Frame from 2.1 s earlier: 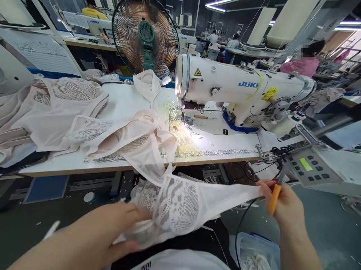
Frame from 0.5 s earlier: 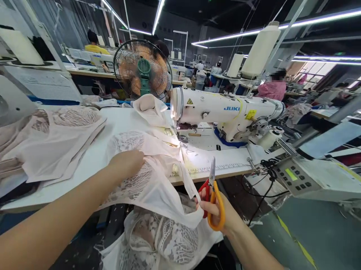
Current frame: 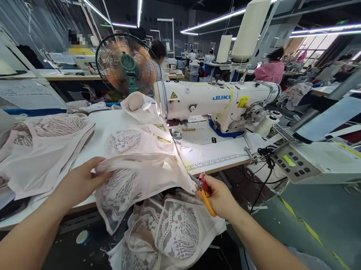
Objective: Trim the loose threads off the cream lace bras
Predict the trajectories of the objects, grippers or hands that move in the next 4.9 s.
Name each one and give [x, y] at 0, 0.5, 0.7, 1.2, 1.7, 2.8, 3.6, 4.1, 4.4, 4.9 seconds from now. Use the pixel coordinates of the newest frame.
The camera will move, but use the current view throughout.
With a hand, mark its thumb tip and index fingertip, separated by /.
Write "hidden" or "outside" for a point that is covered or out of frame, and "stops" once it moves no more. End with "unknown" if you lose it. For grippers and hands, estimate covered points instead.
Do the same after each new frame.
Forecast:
orange and red handled scissors: [203, 191] [198, 266] [200, 257] [206, 235] [202, 215] [187, 203] [187, 204] [208, 214] stops
cream lace bra: [141, 180] outside [150, 265] [158, 251] [149, 261] [146, 254] [187, 234] [177, 232] [177, 235] [176, 238]
right hand: [195, 195]/[201, 192] outside outside/[198, 262] [190, 247]/[194, 245] [198, 240]/[206, 225] [177, 224]/[190, 207] [191, 217]/[193, 210] [196, 232]/[197, 218] [195, 219]/[200, 221] [194, 220]/[199, 224]

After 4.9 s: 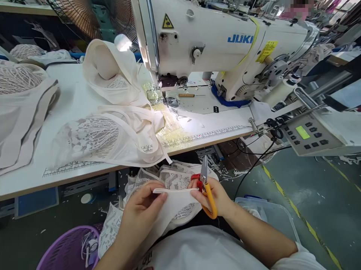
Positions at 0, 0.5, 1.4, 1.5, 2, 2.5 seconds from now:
orange and red handled scissors: [205, 187] [199, 191] [214, 182] [210, 183] [212, 184] [214, 191]
cream lace bra: [172, 210] [172, 207] [168, 200] [167, 201] [167, 199] [171, 202]
left hand: [164, 194]/[165, 194] [172, 196]/[178, 187] [197, 180]/[194, 177] [196, 179]/[192, 176] [193, 177]/[190, 176] [191, 175]/[187, 186]
right hand: [190, 193]/[196, 195] [188, 196]/[197, 195] [198, 195]/[199, 183] [196, 193]/[198, 184] [199, 202]/[203, 186] [204, 214]/[219, 196]

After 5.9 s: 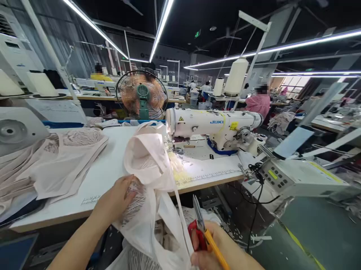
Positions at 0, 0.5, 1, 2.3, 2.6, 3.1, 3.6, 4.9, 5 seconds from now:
orange and red handled scissors: [203, 231] [230, 232] [206, 248] [198, 219] [198, 215] [189, 217] [192, 215] [204, 219] [205, 217]
cream lace bra: [152, 221] [162, 228] outside outside outside [152, 269] [169, 249] [178, 239] [180, 237]
right hand: outside/[200, 251] [218, 247]/[220, 238] [194, 267]/[203, 258] [197, 240]/[203, 227] [195, 232]/[202, 222] [188, 234]/[195, 221] [187, 232]/[189, 224] [192, 224]/[199, 220] [192, 223]/[198, 219]

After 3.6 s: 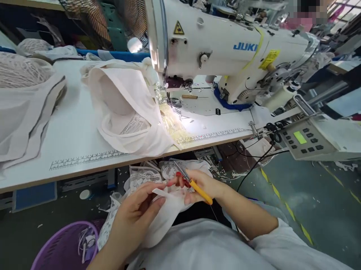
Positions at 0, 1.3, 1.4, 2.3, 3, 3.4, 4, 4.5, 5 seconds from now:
orange and red handled scissors: [191, 182] [203, 182] [204, 180] [205, 187] [208, 188] [199, 191] [208, 204] stops
cream lace bra: [164, 214] [174, 198] [176, 197] [175, 199] [182, 203] [178, 203] [177, 208] stops
left hand: [162, 198]/[165, 190] [170, 184]/[170, 186] [170, 184]/[170, 186] [169, 185]/[165, 186] [188, 191]/[189, 194] [181, 189]/[180, 190] [185, 191]/[181, 193] [183, 188]/[178, 194] [184, 188]/[178, 195]
right hand: [185, 205]/[186, 189] [189, 188]/[197, 182] [189, 187]/[196, 181] [192, 190]/[200, 189] [196, 203]/[194, 190] [186, 201]/[196, 196] [203, 223]/[207, 209] [199, 231]/[207, 211] [196, 221]/[209, 212]

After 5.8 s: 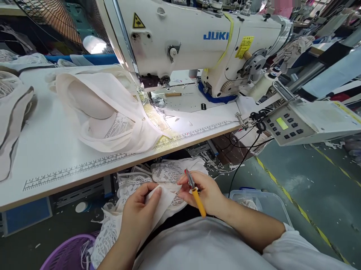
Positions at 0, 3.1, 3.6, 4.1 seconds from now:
orange and red handled scissors: [195, 192] [190, 190] [195, 214] [202, 205]
cream lace bra: [164, 202] [142, 179] stops
cream lace bra: [107, 113] [82, 239] [142, 216] [148, 214]
right hand: [176, 198]/[181, 191] [178, 214]/[186, 196] [180, 230]/[188, 220] [180, 215]/[186, 212]

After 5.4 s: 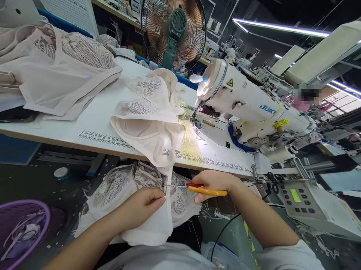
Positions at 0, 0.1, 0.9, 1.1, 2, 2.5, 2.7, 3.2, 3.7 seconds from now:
orange and red handled scissors: [197, 189] [198, 189] [206, 207] [206, 209] [220, 219] [215, 218] [209, 214] [201, 218] [197, 212]
cream lace bra: [147, 221] [147, 221] [168, 210] [170, 212] [182, 228] [182, 221] [173, 219] [184, 214] [178, 215]
left hand: [167, 198]/[161, 212] [166, 197]/[162, 211] [173, 193]/[173, 195] [171, 193]/[169, 191] [183, 228]/[184, 230] [187, 209]/[183, 218] [170, 207]/[163, 215] [191, 217]/[188, 219] [188, 202]/[183, 208]
right hand: [193, 205]/[202, 193] [194, 205]/[204, 191] [190, 208]/[195, 210] [190, 207]/[195, 207] [203, 223]/[207, 221] [201, 217]/[205, 217] [197, 215]/[200, 215] [192, 221]/[199, 219] [187, 219]/[195, 214]

